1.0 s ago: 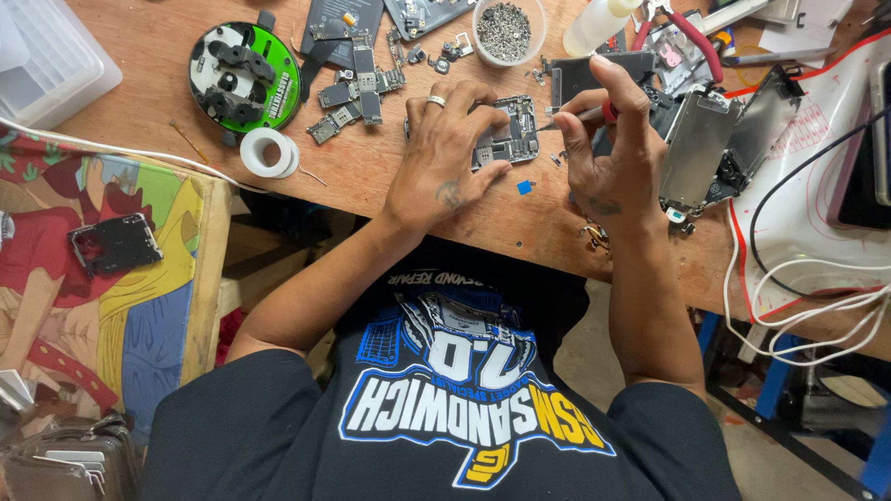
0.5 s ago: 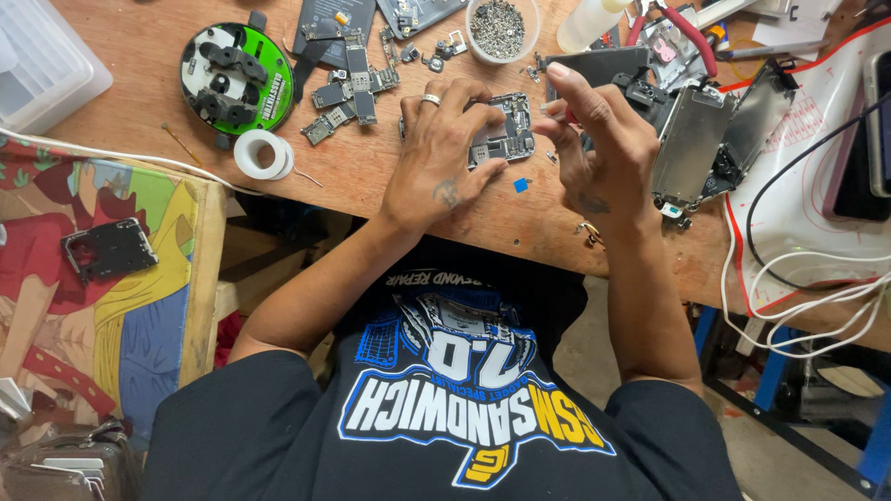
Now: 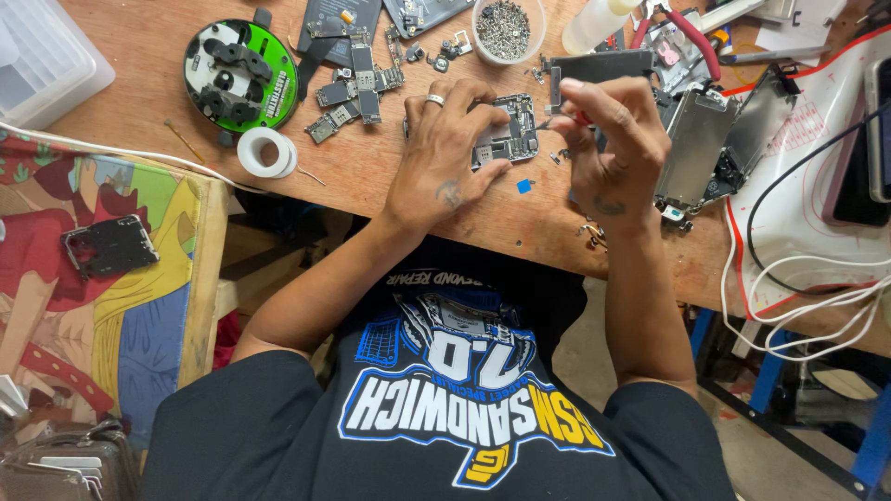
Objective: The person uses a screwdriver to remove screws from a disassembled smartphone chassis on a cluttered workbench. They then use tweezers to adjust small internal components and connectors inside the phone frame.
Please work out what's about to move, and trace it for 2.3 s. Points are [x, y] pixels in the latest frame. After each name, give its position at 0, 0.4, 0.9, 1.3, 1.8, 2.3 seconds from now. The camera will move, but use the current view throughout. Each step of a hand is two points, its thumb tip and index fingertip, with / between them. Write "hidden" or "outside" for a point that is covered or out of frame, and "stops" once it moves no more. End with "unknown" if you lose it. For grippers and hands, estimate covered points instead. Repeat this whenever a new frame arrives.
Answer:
red-handled precision screwdriver: [574, 121] [570, 113] [574, 105] [575, 103] [585, 101] [592, 98]
left hand: [509, 172]/[504, 124] [510, 173]/[506, 123] [510, 173]/[506, 126] [511, 173]/[506, 124] [511, 173]/[506, 125] [515, 153]/[510, 121]
right hand: [552, 114]/[571, 75] [560, 108]/[579, 73] [564, 110]/[595, 66] [554, 116]/[595, 66] [570, 103]/[610, 58] [577, 99]/[625, 52]

